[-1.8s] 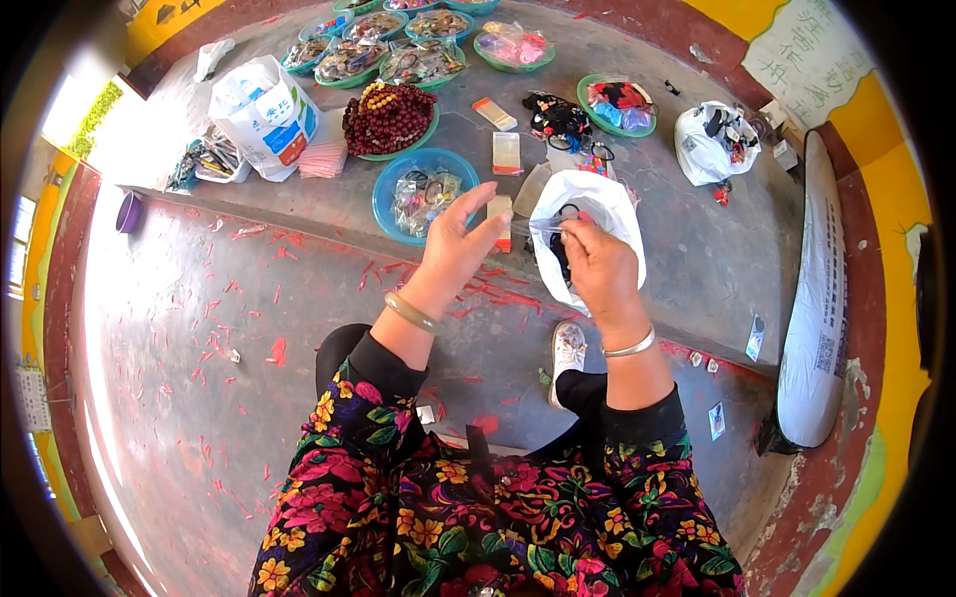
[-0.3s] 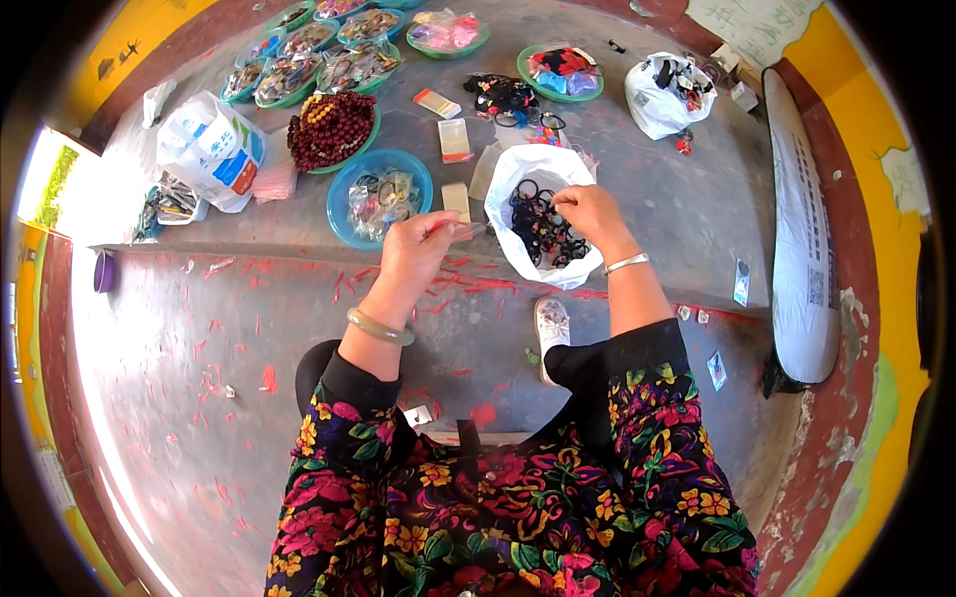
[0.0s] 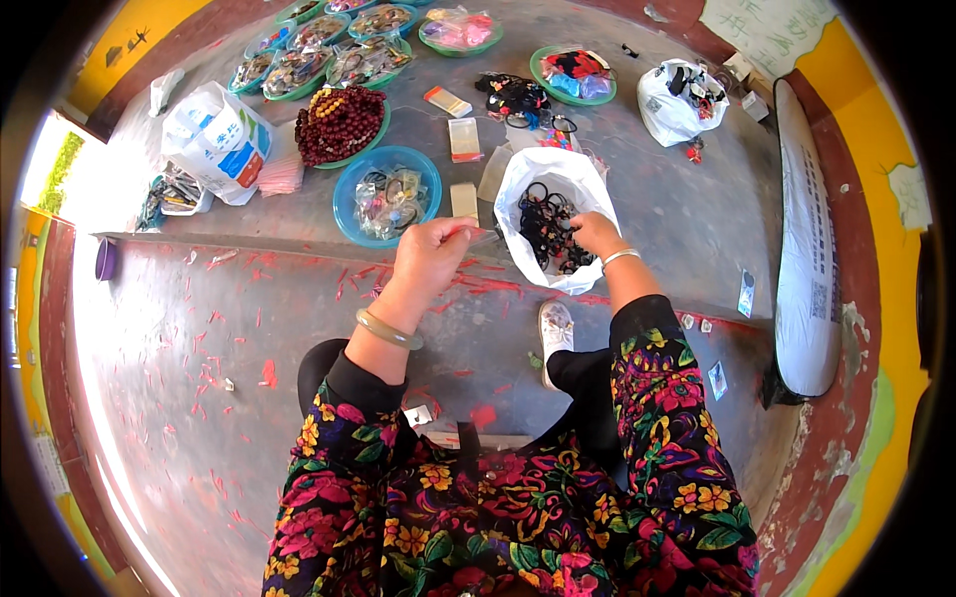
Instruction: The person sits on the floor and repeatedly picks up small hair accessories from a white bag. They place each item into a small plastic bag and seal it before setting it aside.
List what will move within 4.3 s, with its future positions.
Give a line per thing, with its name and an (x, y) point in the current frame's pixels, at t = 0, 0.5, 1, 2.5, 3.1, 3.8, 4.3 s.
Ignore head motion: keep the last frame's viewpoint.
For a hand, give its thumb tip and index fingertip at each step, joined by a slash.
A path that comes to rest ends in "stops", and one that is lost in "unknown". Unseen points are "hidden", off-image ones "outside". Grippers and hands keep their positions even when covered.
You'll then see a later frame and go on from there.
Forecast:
black hair tie with blue bead: hidden hidden (567, 232) (559, 200) (505, 216) (501, 221) (505, 211)
left hand: (467, 233)/(471, 224) (469, 239)/(477, 230) (469, 236)/(479, 227) (475, 237)/(484, 232) (474, 239)/(474, 241) (483, 239)/(490, 237) (491, 241)/(493, 243)
right hand: (578, 232)/(571, 227) (568, 231)/(564, 222) (569, 233)/(571, 230) (561, 182)/(560, 179) (504, 226)/(496, 211) (509, 234)/(502, 226) (511, 234)/(503, 225)

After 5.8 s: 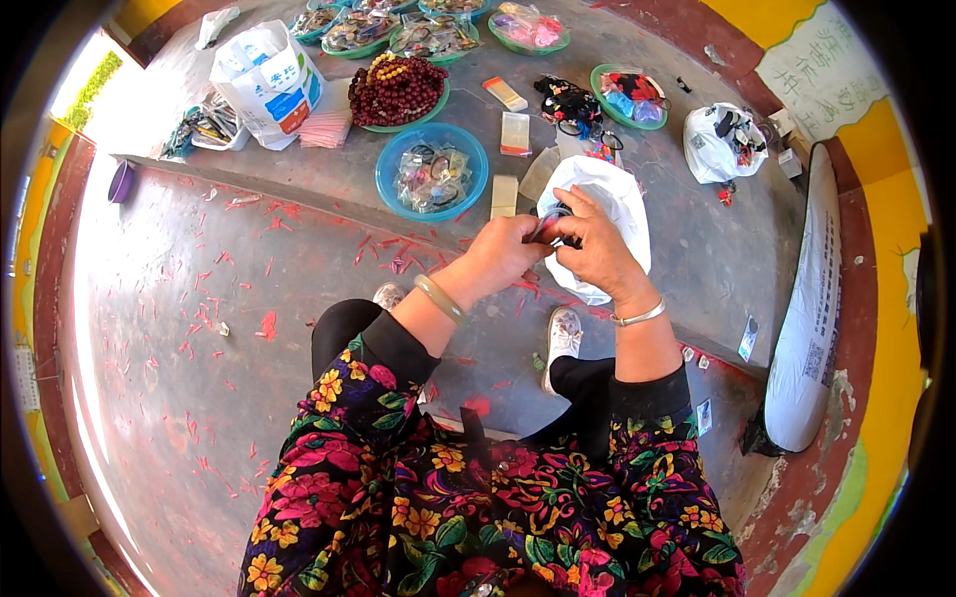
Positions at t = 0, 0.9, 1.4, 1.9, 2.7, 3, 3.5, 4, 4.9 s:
small clear plastic bag: (539, 231) (539, 232) (538, 237) (535, 235) (552, 212) (552, 212) (552, 219) (544, 183) (555, 205)
black hair tie with blue bead: (554, 219) (554, 219) (547, 226) (548, 223) (550, 212) (549, 214) (546, 220) (541, 187) (554, 209)
pink adhesive backing strip: (548, 222) (551, 220) hidden hidden hidden hidden hidden (572, 165) (572, 178)
left hand: (547, 247)/(546, 237) (546, 250)/(543, 239) (546, 254)/(540, 246) (535, 214)/(534, 217) (537, 223)/(543, 209) (546, 226)/(549, 211) (545, 233)/(550, 220) (530, 202)/(532, 190) (534, 215)/(535, 210)
right hand: (562, 249)/(548, 237) (563, 249)/(549, 232) (554, 267)/(538, 248) (547, 252)/(542, 238) (559, 226)/(555, 212) (558, 227)/(553, 214) (560, 245)/(547, 225) (576, 193)/(573, 181) (568, 197)/(559, 194)

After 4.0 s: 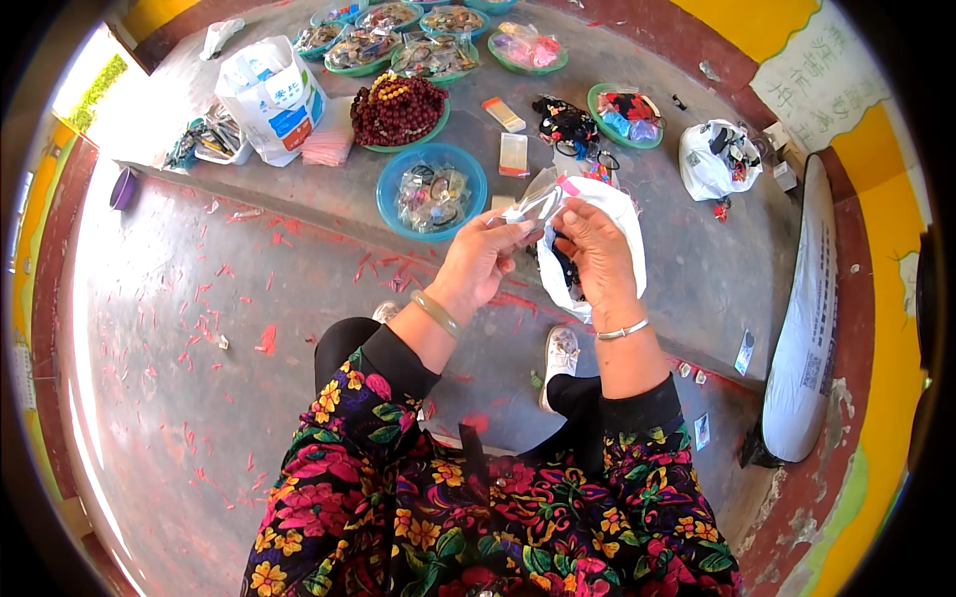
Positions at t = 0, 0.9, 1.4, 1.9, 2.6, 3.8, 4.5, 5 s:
small clear plastic bag: (541, 204) (551, 226) (551, 222) (548, 229) (540, 224) (544, 222) (550, 225) (539, 227)
black hair tie with blue bead: (538, 209) (550, 231) (549, 231) (548, 232) (542, 231) (544, 233) (548, 231) (539, 231)
pink adhesive backing strip: (568, 187) (568, 199) (565, 192) (562, 195) (545, 196) (560, 192) (558, 200) (541, 202)
left hand: (527, 224)/(529, 212) (531, 236)/(532, 231) (531, 227)/(525, 231) (526, 222)/(532, 212) (532, 228)/(541, 227) (518, 232)/(519, 232) (523, 227)/(525, 222) (528, 228)/(536, 226)
right hand: (571, 215)/(569, 202) (564, 218)/(555, 215) (570, 215)/(558, 220) (569, 216)/(556, 220) (562, 218)/(552, 227) (565, 217)/(553, 221) (569, 221)/(557, 224) (557, 224)/(544, 227)

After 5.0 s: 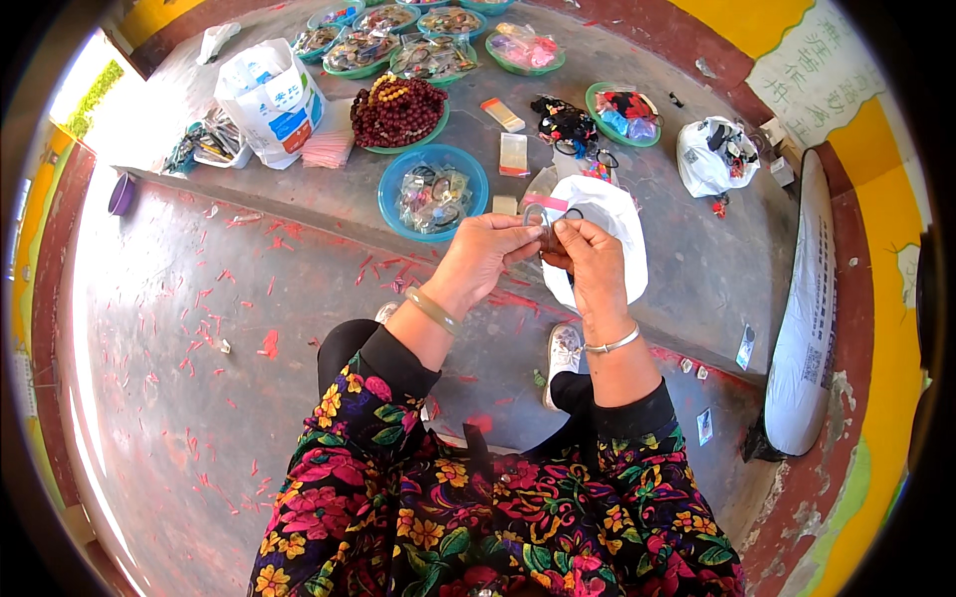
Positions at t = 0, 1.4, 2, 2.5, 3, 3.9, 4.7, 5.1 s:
small clear plastic bag: (544, 225) (551, 242) (554, 247) (549, 248) (545, 234) stops
black hair tie with blue bead: (544, 230) (554, 242) (557, 253) (552, 254) (550, 237) (545, 250) stops
pink adhesive backing strip: (545, 201) (556, 227) (554, 232) (552, 233) (549, 218) (540, 213) stops
left hand: (533, 227)/(540, 225) (547, 244)/(555, 228) (546, 252)/(553, 239) (546, 244)/(554, 235) (535, 226)/(544, 219) (523, 221)/(535, 219) stops
right hand: (561, 222)/(549, 226) (560, 251)/(555, 233) (560, 265)/(551, 248) (552, 262)/(544, 249) (548, 232)/(560, 217) (553, 231)/(552, 225) (562, 220)/(557, 220) (562, 223)/(557, 222)

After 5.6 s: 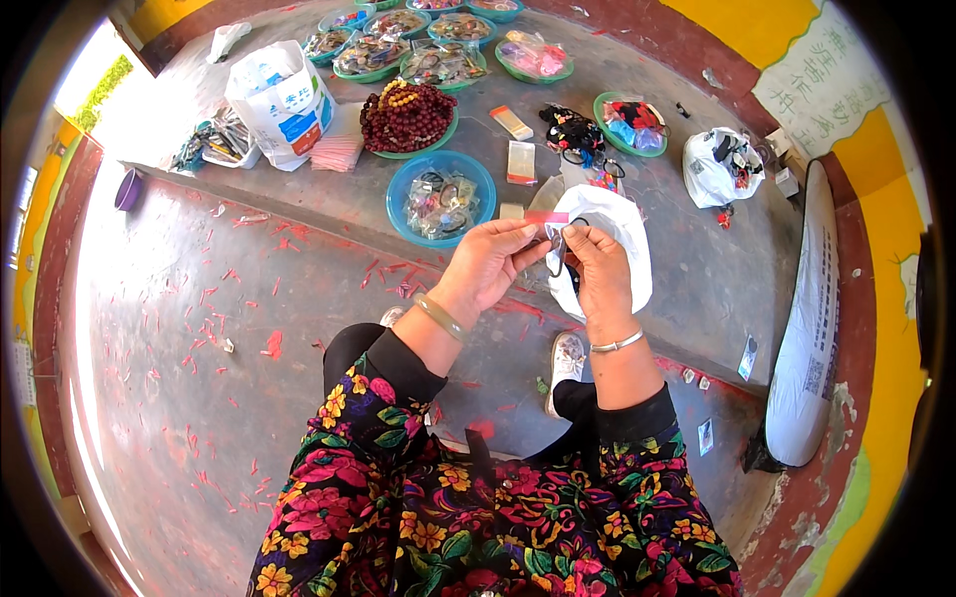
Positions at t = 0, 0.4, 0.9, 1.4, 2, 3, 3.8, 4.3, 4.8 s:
pink adhesive backing strip: (547, 216) (548, 225) hidden hidden hidden hidden hidden (543, 249) (548, 251)
left hand: (526, 226)/(540, 222) (536, 234)/(550, 229) (545, 250)/(553, 246) (538, 257)/(548, 248) (534, 262)/(544, 258) (535, 273)/(544, 273) (534, 269)/(546, 268) (536, 261)/(544, 257) (536, 258)/(544, 252)
right hand: (568, 229)/(562, 235) (561, 236)/(565, 230) (553, 246)/(555, 242) (552, 251)/(555, 250) (550, 258)/(552, 255) (548, 261)/(548, 259) (548, 259)/(548, 258) (551, 259)/(552, 252) (557, 253)/(560, 252)

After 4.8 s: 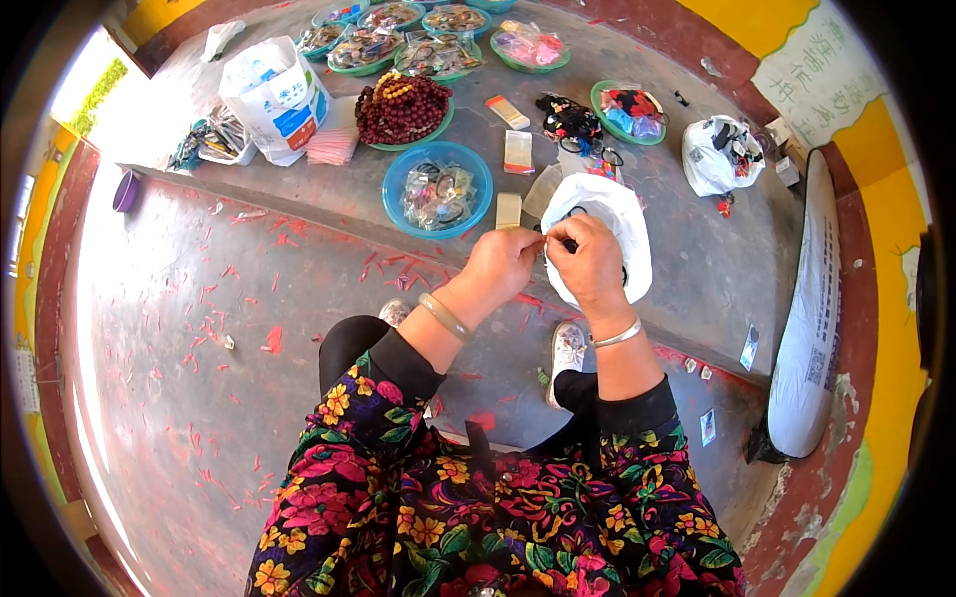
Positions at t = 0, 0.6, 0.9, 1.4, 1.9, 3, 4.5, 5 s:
small clear plastic bag: (539, 248) (523, 248) (503, 226) (488, 206) (490, 212) (496, 215) stops
black hair tie with blue bead: hidden (520, 255) (499, 237) (485, 217) (487, 223) (491, 226) stops
pink adhesive backing strip: (545, 239) (560, 222) (565, 221) (525, 250) (515, 316) hidden hidden hidden
left hand: (533, 246)/(541, 241) (519, 222)/(533, 226) (494, 202)/(507, 205) (473, 185)/(486, 184) (479, 189)/(492, 187) stops
right hand: (554, 241)/(557, 240) (576, 219)/(571, 217) (584, 214)/(580, 211) (532, 266)/(529, 257) (524, 323)/(503, 296) (537, 262)/(516, 252) (566, 222)/(544, 214) (578, 216)/(557, 222)

